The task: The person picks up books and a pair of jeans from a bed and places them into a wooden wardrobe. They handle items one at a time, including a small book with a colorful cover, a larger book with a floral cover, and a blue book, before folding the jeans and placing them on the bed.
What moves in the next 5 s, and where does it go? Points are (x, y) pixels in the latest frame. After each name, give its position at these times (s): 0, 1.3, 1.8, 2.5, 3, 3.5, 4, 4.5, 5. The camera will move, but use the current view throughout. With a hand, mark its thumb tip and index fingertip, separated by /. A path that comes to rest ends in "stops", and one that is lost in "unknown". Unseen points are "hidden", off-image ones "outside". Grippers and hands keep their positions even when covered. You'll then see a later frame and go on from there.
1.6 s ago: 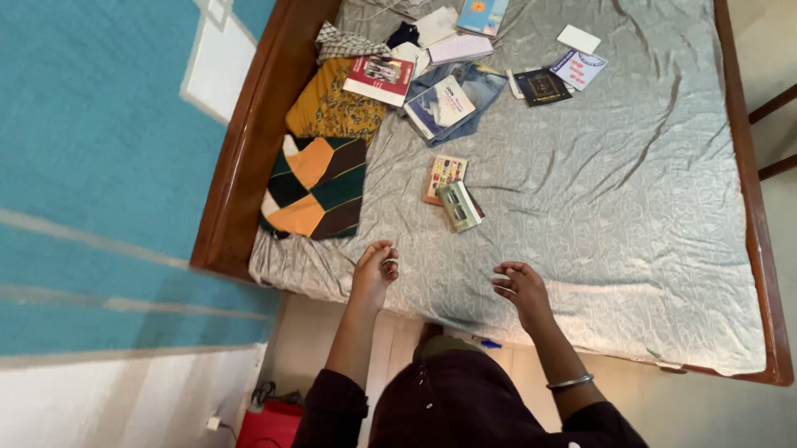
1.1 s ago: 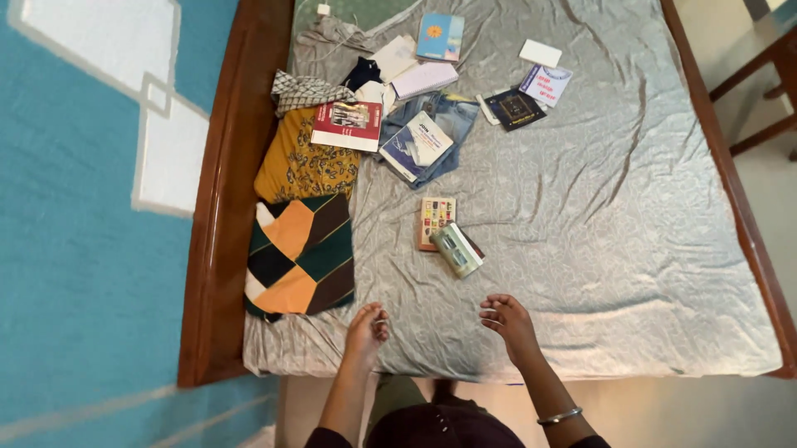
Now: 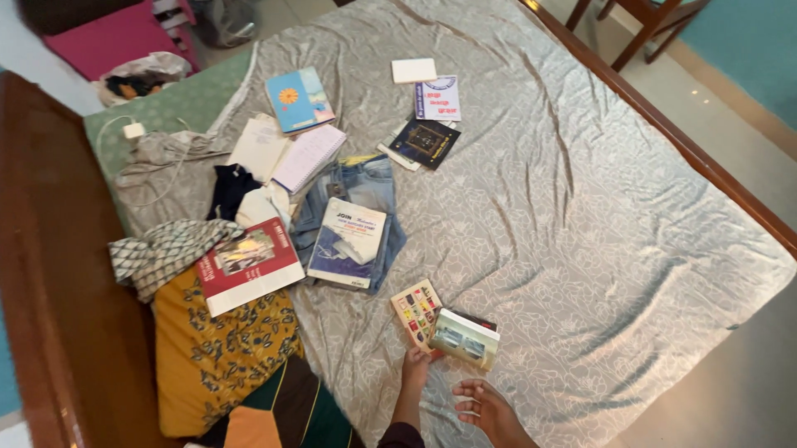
orange and cream diary: (420, 315) (407, 362) (451, 404) (479, 439) outside outside outside outside outside
left hand: (432, 345)/(422, 339) (410, 379)/(408, 374) (443, 434)/(441, 414) (430, 422)/(444, 417) outside/(433, 425) outside/(437, 440) outside outside outside
right hand: (477, 384)/(460, 382) (480, 405)/(463, 404) (507, 407)/(486, 407) (517, 447)/(508, 414) outside/(508, 439) (580, 444)/(541, 425) outside/(565, 440) outside outside

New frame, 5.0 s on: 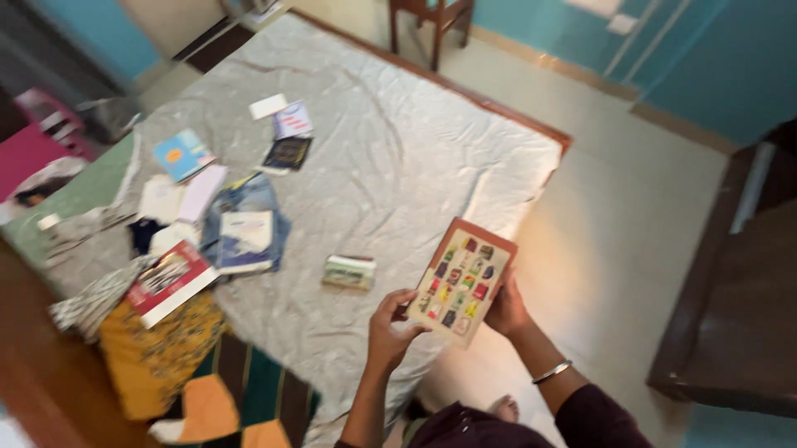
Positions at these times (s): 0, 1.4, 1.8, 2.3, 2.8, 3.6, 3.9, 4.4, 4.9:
orange and cream diary: (462, 281) (751, 253) outside outside outside outside outside outside outside
left hand: (428, 328)/(414, 295) (738, 226)/(766, 213) outside outside outside outside outside outside outside
right hand: (515, 267)/(472, 258) (780, 249)/(732, 240) outside outside outside outside outside outside outside

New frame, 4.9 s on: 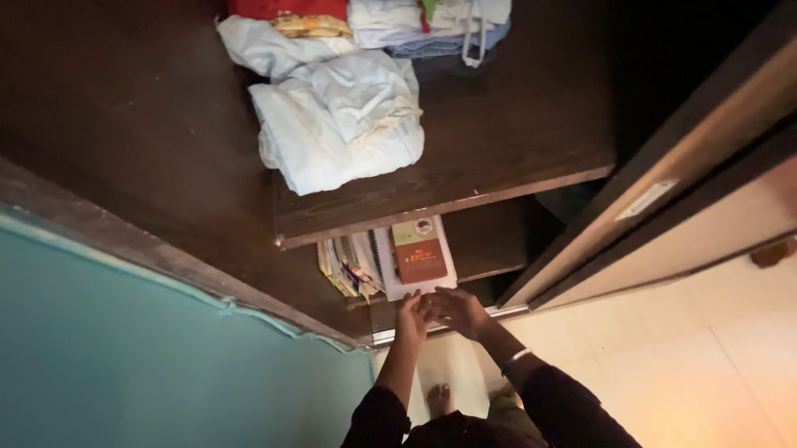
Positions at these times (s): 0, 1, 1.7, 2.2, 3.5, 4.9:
left hand: (417, 293)/(416, 290) outside outside outside unknown
right hand: (446, 289)/(434, 292) outside outside outside unknown

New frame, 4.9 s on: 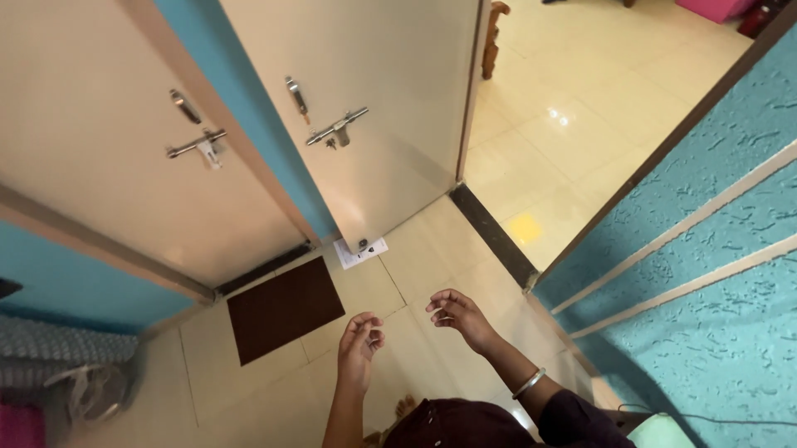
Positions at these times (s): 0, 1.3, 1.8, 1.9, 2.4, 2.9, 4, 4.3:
left hand: (367, 327)/(372, 320) (291, 256)/(298, 250) (305, 212)/(308, 207) (304, 218)/(308, 213) (244, 277)/(240, 271) (142, 419)/(136, 412) outside outside
right hand: (443, 302)/(435, 302) (341, 241)/(332, 243) (350, 193)/(343, 196) (349, 197)/(341, 200) (282, 222)/(275, 230) (169, 327)/(163, 343) outside outside

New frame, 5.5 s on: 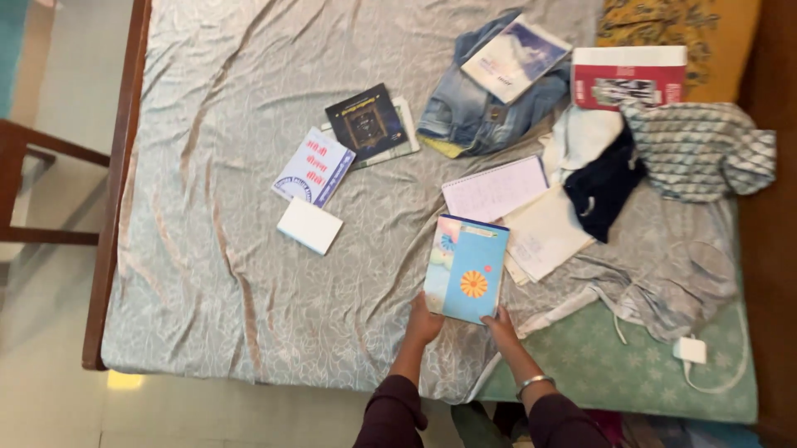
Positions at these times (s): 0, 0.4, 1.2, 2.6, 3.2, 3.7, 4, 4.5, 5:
blue floral notebook: (466, 269) (464, 271) (410, 354) (74, 442) outside outside outside outside outside
left hand: (443, 311)/(423, 286) (439, 295)/(431, 285) (371, 446)/(383, 432) outside outside outside outside outside outside
right hand: (476, 309)/(486, 295) (481, 303)/(483, 291) (441, 395)/(429, 364) outside outside outside outside outside outside

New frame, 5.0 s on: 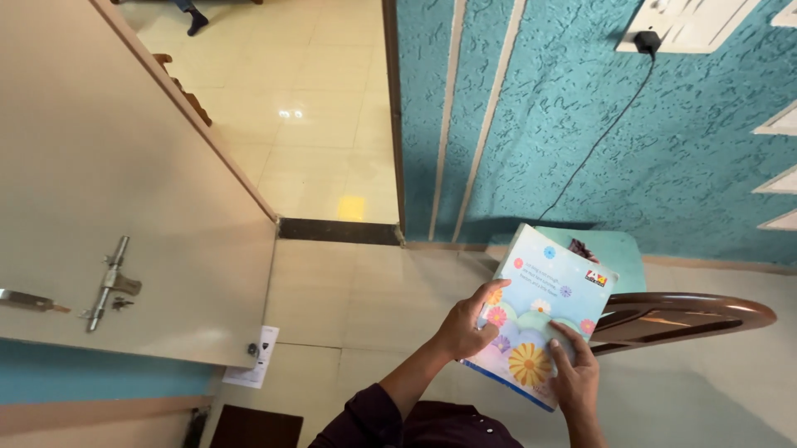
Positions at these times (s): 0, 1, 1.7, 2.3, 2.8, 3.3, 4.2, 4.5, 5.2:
blue floral notebook: (540, 316) (562, 300) (505, 270) (529, 282) (619, 353) (796, 423) outside outside outside
left hand: (490, 329)/(506, 284) (517, 298)/(539, 257) (460, 283)/(468, 242) (481, 290)/(496, 248) (557, 340)/(591, 306) (733, 387)/(781, 364) outside outside outside
right hand: (553, 343)/(552, 328) (571, 329)/(573, 316) (521, 293)/(521, 278) (546, 308)/(547, 292) (629, 394)/(632, 375) outside outside outside outside

